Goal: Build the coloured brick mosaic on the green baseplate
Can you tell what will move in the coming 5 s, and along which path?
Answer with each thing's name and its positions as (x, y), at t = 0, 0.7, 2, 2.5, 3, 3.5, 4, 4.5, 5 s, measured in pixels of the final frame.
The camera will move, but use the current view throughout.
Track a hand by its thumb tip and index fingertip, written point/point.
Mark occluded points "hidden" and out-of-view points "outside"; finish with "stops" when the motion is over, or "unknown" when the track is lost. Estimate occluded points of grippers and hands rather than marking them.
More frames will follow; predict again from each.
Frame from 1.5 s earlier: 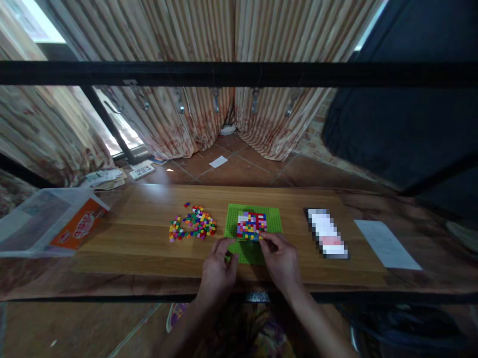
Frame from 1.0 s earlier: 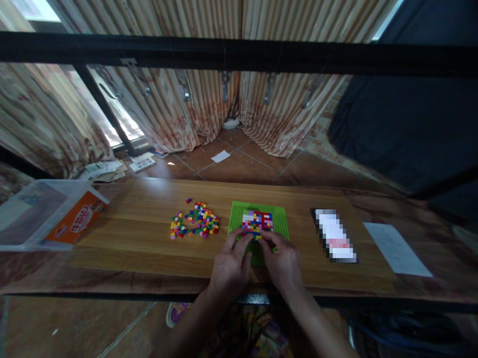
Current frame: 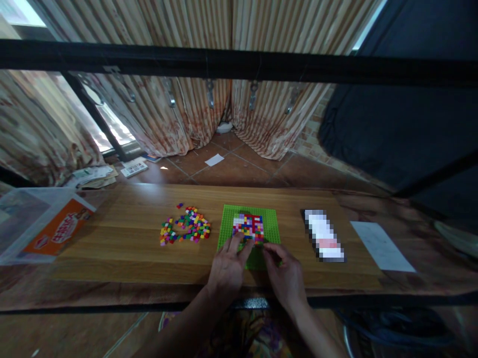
small magenta brick: hidden hidden hidden hidden hidden hidden (258, 242) (255, 234) (255, 230)
left hand: (240, 256)/(254, 240) (238, 254)/(253, 238) (181, 255)/(186, 245) stops
right hand: (267, 250)/(262, 246) (273, 262)/(265, 259) (232, 267)/(228, 267) (197, 243)/(194, 242) (196, 240)/(195, 241) (196, 245)/(191, 250) (262, 246)/(259, 245) (260, 236)/(253, 236) (259, 237)/(252, 231)

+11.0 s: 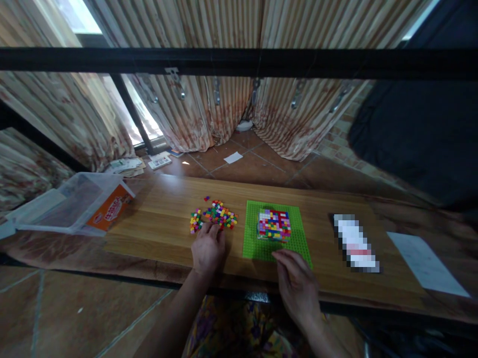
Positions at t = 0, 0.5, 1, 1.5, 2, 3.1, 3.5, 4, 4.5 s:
small red brick: hidden hidden (278, 265) (287, 238) (281, 234) (282, 235) hidden hidden hidden
left hand: (221, 232)/(221, 229) (250, 261)/(254, 261) (275, 267)/(283, 267) (273, 257)/(275, 243) (270, 251)/(273, 233) (273, 251)/(279, 236) (259, 256)/(263, 236) (215, 233)/(218, 232) (261, 264)/(263, 264)
right hand: (281, 263)/(272, 256) (272, 269)/(265, 262) (284, 270)/(276, 262) (292, 244)/(286, 240) (286, 239)/(281, 235) (286, 246)/(280, 235) (288, 251)/(283, 240) (269, 267)/(260, 260) (267, 268)/(256, 259)

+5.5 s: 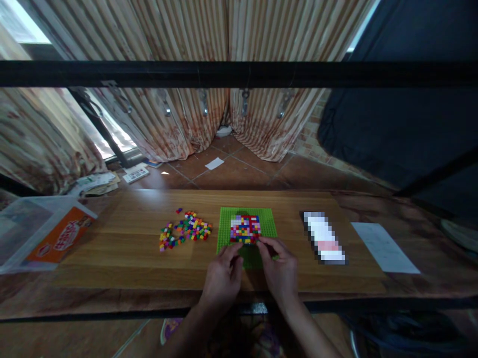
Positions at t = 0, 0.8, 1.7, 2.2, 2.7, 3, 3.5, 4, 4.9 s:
small pink brick: (257, 238) (256, 238) (258, 236) (251, 266) (252, 265) (256, 258) (261, 247) (255, 240) hidden
left hand: (239, 258)/(245, 245) (248, 258)/(252, 240) (250, 251)/(254, 242) (251, 263)/(247, 251) (255, 264)/(250, 252) (255, 272)/(249, 256) (251, 266)/(248, 254) (251, 267)/(253, 245) (259, 257)/(256, 243)
right hand: (262, 243)/(258, 241) (260, 241)/(257, 236) (260, 241)/(258, 234) (255, 274)/(249, 266) (256, 273)/(249, 263) (257, 275)/(247, 267) (263, 251)/(259, 248) (259, 245)/(253, 240) (259, 254)/(255, 239)

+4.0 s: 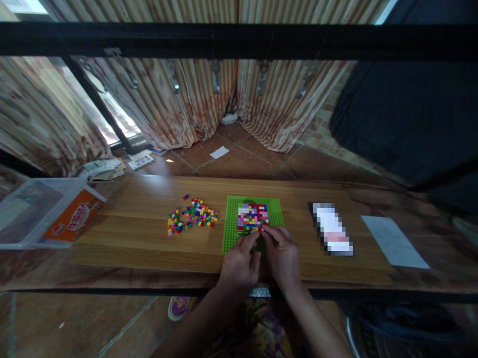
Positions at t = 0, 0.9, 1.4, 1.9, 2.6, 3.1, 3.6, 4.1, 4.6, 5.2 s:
small yellow brick: hidden hidden hidden hidden hidden (220, 255) (239, 262) (275, 237) (265, 227) (266, 225)
left hand: (257, 254)/(260, 233) (266, 244)/(263, 231) (241, 260)/(245, 237) (192, 254)/(194, 244) (192, 246)/(195, 241) (219, 257)/(218, 251) (238, 263)/(237, 264) (210, 243)/(207, 242) (205, 240)/(206, 239) (205, 241)/(206, 239)
right hand: (266, 233)/(260, 228) (266, 241)/(262, 227) (254, 251)/(246, 241) (222, 221)/(215, 215) (211, 239)/(202, 237) (222, 257)/(216, 254) (240, 264)/(236, 264) (277, 239)/(273, 237) (268, 229)/(265, 229) (269, 225)/(268, 224)

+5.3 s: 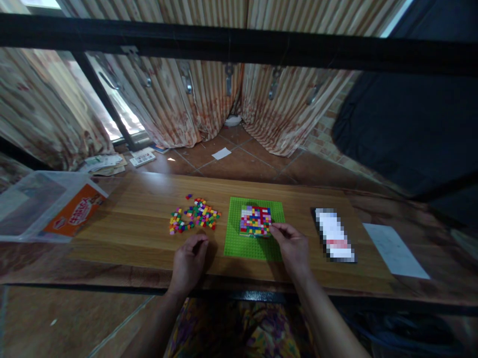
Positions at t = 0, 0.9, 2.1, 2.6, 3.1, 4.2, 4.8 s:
small yellow brick: (269, 228) (269, 237) (275, 231) (270, 226) (271, 227) hidden hidden
left hand: (207, 242)/(208, 240) (227, 254)/(225, 252) (214, 246)/(212, 244) (215, 249)/(214, 246) (215, 251)/(214, 247) (215, 228)/(215, 224) (207, 234)/(209, 234)
right hand: (271, 227)/(271, 227) (271, 242)/(268, 240) (276, 232)/(275, 230) (273, 229)/(270, 228) (271, 228)/(271, 226) (277, 231)/(274, 231) (271, 255)/(268, 253)

